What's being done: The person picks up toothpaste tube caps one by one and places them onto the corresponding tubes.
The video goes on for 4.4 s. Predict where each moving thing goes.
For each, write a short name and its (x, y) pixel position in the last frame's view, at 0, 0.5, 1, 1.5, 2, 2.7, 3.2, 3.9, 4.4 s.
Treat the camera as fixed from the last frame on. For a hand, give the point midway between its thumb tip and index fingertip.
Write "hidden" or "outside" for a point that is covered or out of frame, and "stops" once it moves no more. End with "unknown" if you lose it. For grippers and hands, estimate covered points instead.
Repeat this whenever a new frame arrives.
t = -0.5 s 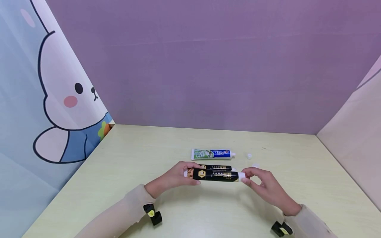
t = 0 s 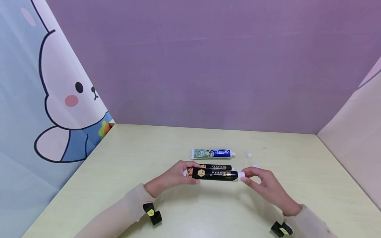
right hand: (240, 178) (241, 177) (242, 180) (241, 179) (240, 179) (241, 176) (243, 176) (248, 170) (255, 165)

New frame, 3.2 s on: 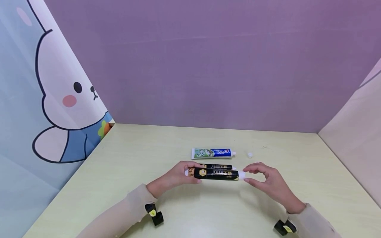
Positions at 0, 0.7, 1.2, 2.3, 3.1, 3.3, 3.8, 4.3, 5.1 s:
black toothpaste tube: (214, 174) (213, 176) (213, 178) (214, 182) (213, 185) stops
white toothpaste cap: (242, 175) (240, 178) (239, 180) (239, 186) stops
left hand: (201, 176) (202, 176) (202, 179) (201, 185) (200, 188) (200, 189) (200, 188) (200, 185) (199, 170)
right hand: (244, 176) (249, 170) (256, 165) (256, 165) (256, 168) stops

